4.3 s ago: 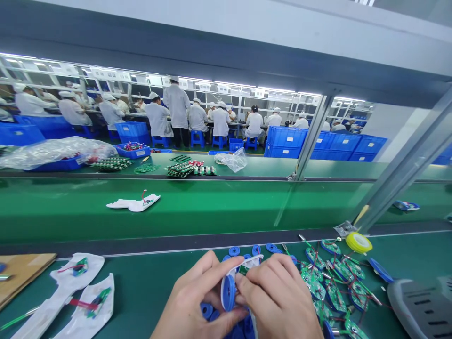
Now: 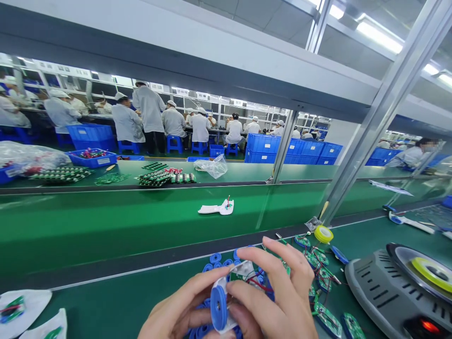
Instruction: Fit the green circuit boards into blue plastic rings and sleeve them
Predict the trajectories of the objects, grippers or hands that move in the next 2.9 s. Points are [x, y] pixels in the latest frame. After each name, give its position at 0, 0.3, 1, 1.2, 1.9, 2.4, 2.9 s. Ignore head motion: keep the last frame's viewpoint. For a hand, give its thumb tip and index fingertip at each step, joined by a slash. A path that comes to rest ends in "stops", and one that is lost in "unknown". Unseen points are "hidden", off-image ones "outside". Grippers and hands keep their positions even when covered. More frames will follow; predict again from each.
white plastic housing with blue ring and circuit board: [227, 299] [250, 286] [357, 202] stops
white plastic housing: [218, 208] [218, 208] [237, 206] [241, 209] [233, 302] [240, 313] [240, 313]
wired circuit board with blue ring: hidden hidden hidden hidden [305, 310] [304, 311] [321, 323]
right hand: [236, 287]/[232, 293] [244, 252]/[243, 256] [235, 217]/[233, 208] [236, 216]/[235, 208] outside/[228, 337] [315, 304]/[307, 309] [315, 298]/[313, 301]

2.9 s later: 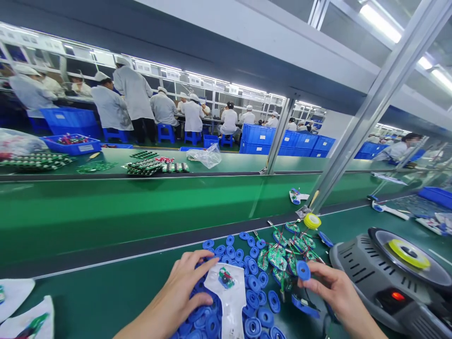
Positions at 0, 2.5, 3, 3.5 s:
white plastic housing: [230, 294] hidden hidden [207, 307]
wired circuit board with blue ring: [304, 299] hidden hidden [215, 284]
right hand: [300, 278]/[298, 281] [412, 293]/[403, 284] [421, 272]/[422, 280] [233, 294]/[237, 288]

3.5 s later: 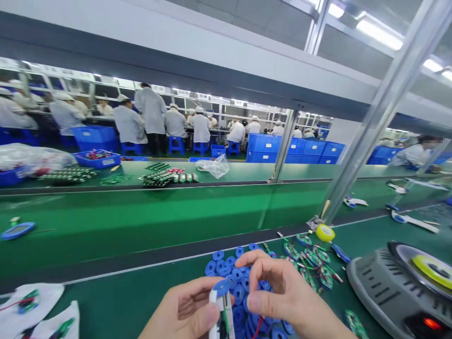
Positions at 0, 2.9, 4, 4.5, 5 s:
white plastic housing: [223, 315] [339, 201] stops
wired circuit board with blue ring: [230, 292] [244, 219] stops
green circuit board in blue oval cover: [18, 231] [18, 231] [134, 232] [190, 232] [236, 216]
blue plastic ring: hidden [189, 294] [191, 294] [192, 293] [213, 253]
left hand: [219, 303]/[233, 282] [184, 302]/[197, 293] [189, 314]/[203, 289] [187, 298]/[204, 277] [220, 259]/[220, 241]
right hand: [248, 303]/[251, 298] [322, 253]/[326, 237] [149, 226]/[154, 221] [218, 220]/[218, 220] [223, 257]/[220, 255]

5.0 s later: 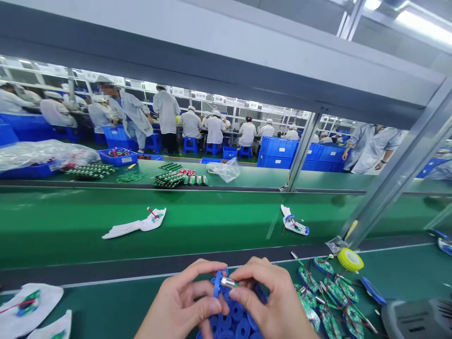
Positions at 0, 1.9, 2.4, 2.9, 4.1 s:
blue plastic ring: [218, 283] outside outside [284, 300] [274, 248]
white plastic housing: [138, 224] [138, 224] [138, 224] [138, 224] [223, 229]
right hand: [230, 289]/[227, 286] outside outside [294, 321]/[287, 328] [277, 259]/[273, 262]

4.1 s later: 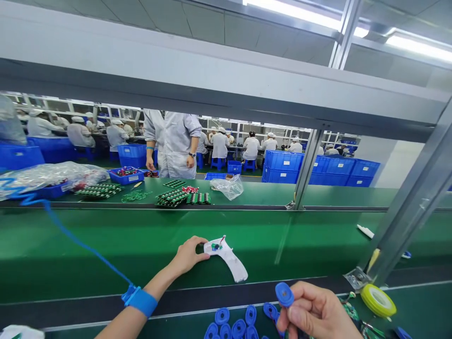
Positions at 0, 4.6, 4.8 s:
green circuit board in blue oval cover: hidden outside [274, 287]
blue plastic ring: [284, 294] outside [240, 264]
white plastic housing: [227, 256] outside [266, 303]
left hand: [210, 249]/[209, 243] outside/[272, 322] [246, 280]/[241, 253]
right hand: [287, 310]/[284, 313] outside outside/[283, 329]

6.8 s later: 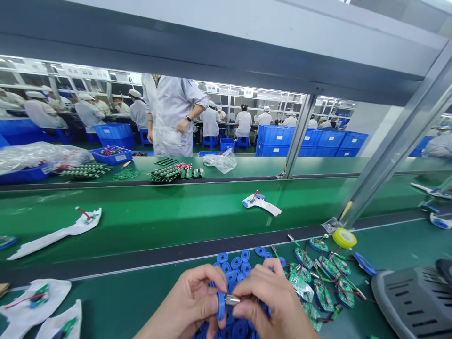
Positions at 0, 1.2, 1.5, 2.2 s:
green circuit board in blue oval cover: [263, 307] hidden hidden [260, 270]
blue plastic ring: [221, 304] hidden hidden [248, 263]
white plastic housing: [62, 233] [62, 233] [120, 226] [173, 221]
left hand: [227, 297]/[226, 293] [195, 283]/[197, 270] [127, 229]/[125, 225] [171, 212]/[169, 200]

